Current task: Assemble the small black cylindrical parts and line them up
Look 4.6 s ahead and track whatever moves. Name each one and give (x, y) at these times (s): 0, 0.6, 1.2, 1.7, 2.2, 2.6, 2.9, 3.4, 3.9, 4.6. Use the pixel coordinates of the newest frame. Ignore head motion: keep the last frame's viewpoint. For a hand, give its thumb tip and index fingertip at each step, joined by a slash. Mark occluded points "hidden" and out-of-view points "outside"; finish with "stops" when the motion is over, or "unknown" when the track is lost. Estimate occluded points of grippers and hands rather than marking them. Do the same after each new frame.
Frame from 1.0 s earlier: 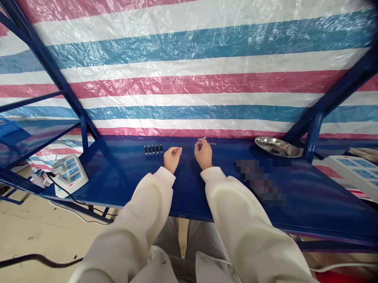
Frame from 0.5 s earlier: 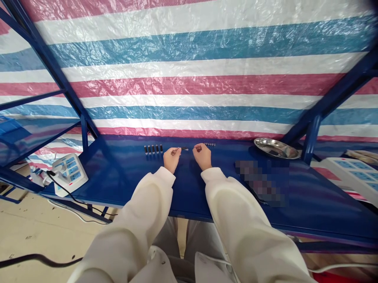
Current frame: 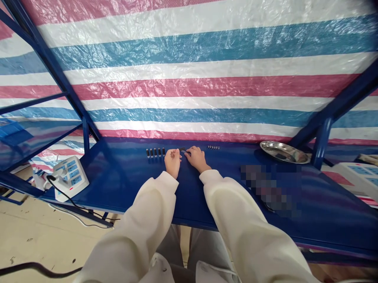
small black cylindrical part: (184, 151) (183, 150) (186, 152) (189, 153) (188, 152) (175, 150) (169, 151) (169, 150) (168, 151) hidden
left hand: (178, 148)/(178, 152) (180, 150)/(179, 153) (184, 151)/(183, 153) (189, 155)/(188, 155) (189, 153)/(189, 152) (177, 147)/(175, 145) (170, 150)/(169, 148) (168, 149)/(168, 147) (168, 149)/(168, 147) (184, 145)/(185, 147)
right hand: (186, 153)/(185, 153) (194, 147)/(193, 151) (196, 148)/(193, 151) (191, 157)/(187, 151) (192, 156)/(187, 151) (191, 159)/(186, 152) (191, 160)/(186, 154) (191, 159)/(185, 154) (191, 159)/(185, 154) (192, 159)/(186, 157)

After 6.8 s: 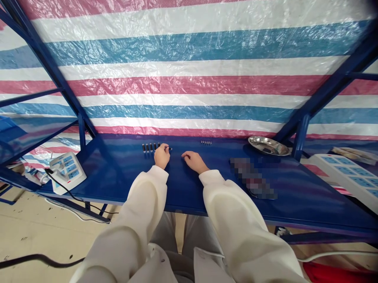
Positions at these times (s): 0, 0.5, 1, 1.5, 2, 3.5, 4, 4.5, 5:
small black cylindrical part: (169, 148) (184, 149) (183, 150) (182, 151) (181, 151) (180, 153) (188, 145) (193, 140) (193, 141)
left hand: (167, 148)/(169, 146) (182, 149)/(181, 148) (180, 148)/(180, 152) (178, 146)/(176, 158) (177, 146)/(175, 157) (181, 149)/(181, 151) (178, 153)/(181, 153) (181, 155)/(184, 156) (181, 155)/(184, 156)
right hand: (186, 157)/(181, 158) (189, 145)/(189, 154) (189, 146)/(189, 155) (187, 147)/(188, 156) (187, 147)/(188, 156) (179, 155)/(179, 156) (187, 147)/(190, 150) (193, 143)/(194, 144) (196, 144)/(195, 144)

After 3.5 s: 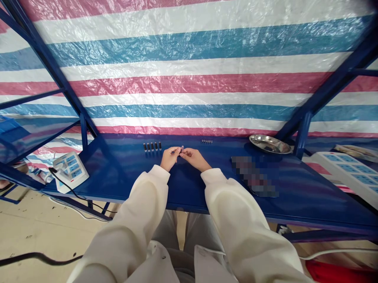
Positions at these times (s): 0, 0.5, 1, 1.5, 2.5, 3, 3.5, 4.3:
small black cylindrical part: (181, 152) (189, 143) (193, 139) stops
small black cylindrical part: (160, 145) (160, 145) (160, 145) (160, 145) hidden hidden (166, 149) (181, 151)
left hand: (182, 148)/(182, 150) (179, 152)/(182, 152) (182, 154)/(185, 154) (182, 154)/(185, 155) (168, 148)/(158, 138) (168, 148)/(159, 139) (170, 146)/(170, 146) (180, 148)/(178, 149)
right hand: (180, 154)/(180, 155) (188, 146)/(190, 149) (194, 142)/(195, 143) (197, 143)/(196, 143) (197, 140)/(201, 139) (189, 147)/(192, 148) (189, 149)/(191, 149) (185, 153)/(182, 152)

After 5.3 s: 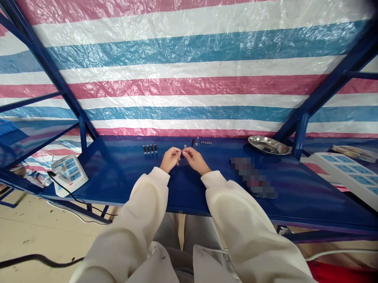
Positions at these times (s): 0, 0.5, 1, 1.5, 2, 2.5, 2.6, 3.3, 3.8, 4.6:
small black cylindrical part: (181, 152) (180, 155) (191, 144) stops
left hand: (182, 152)/(181, 152) (180, 150)/(180, 152) (175, 150)/(175, 151) (179, 154)/(181, 153) (179, 155)/(181, 153) (179, 155)/(181, 153) (179, 155)/(181, 153) (179, 155)/(181, 153) (177, 154)/(180, 151) (158, 148)/(160, 146)
right hand: (183, 153)/(182, 153) (180, 157)/(180, 157) (189, 148)/(190, 149) (193, 145)/(194, 146) (194, 145)/(194, 146) (196, 147)/(196, 148) (196, 147)/(196, 148) (196, 149)/(199, 146) (195, 145)/(197, 144) (187, 154)/(187, 154)

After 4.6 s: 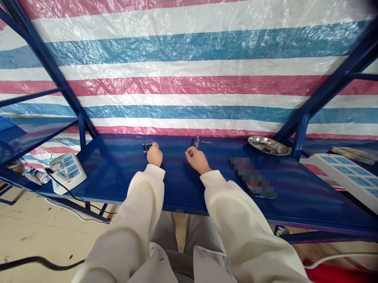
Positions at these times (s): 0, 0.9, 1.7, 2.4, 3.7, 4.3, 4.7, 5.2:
small black cylindrical part: (156, 146) (182, 148) (180, 150) (183, 149) (179, 150) (177, 152) (178, 153) (189, 144)
left hand: (158, 147)/(159, 145) (181, 148)/(180, 147) (176, 145)/(176, 155) (181, 148)/(179, 149) (174, 144)/(173, 157) (173, 144)/(172, 157) (177, 145)/(174, 158) (174, 147)/(173, 157)
right hand: (187, 153)/(186, 154) (186, 147)/(188, 156) (184, 148)/(187, 156) (188, 145)/(188, 154) (185, 147)/(184, 151) (184, 155)/(183, 155) (178, 155)/(178, 155) (188, 147)/(188, 149)

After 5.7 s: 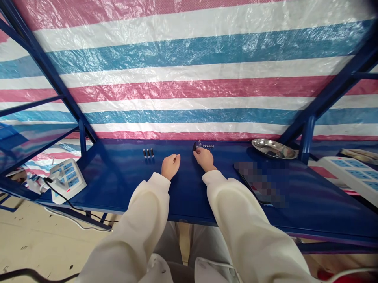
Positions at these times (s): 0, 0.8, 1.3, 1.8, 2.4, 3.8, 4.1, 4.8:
small black cylindrical part: (152, 153) (152, 153) (152, 153) (160, 152) (171, 152) (182, 153) stops
left hand: (179, 154)/(176, 164) (181, 155)/(177, 165) (164, 151)/(159, 142) (157, 153)/(151, 146) (169, 150)/(170, 151) (180, 151)/(179, 153) (177, 150)/(178, 156) (175, 149)/(177, 160)
right hand: (194, 152)/(194, 153) (198, 152)/(199, 154) (199, 155)/(203, 152) (190, 157)/(192, 161) (185, 155)/(185, 159) (186, 153)/(187, 156) stops

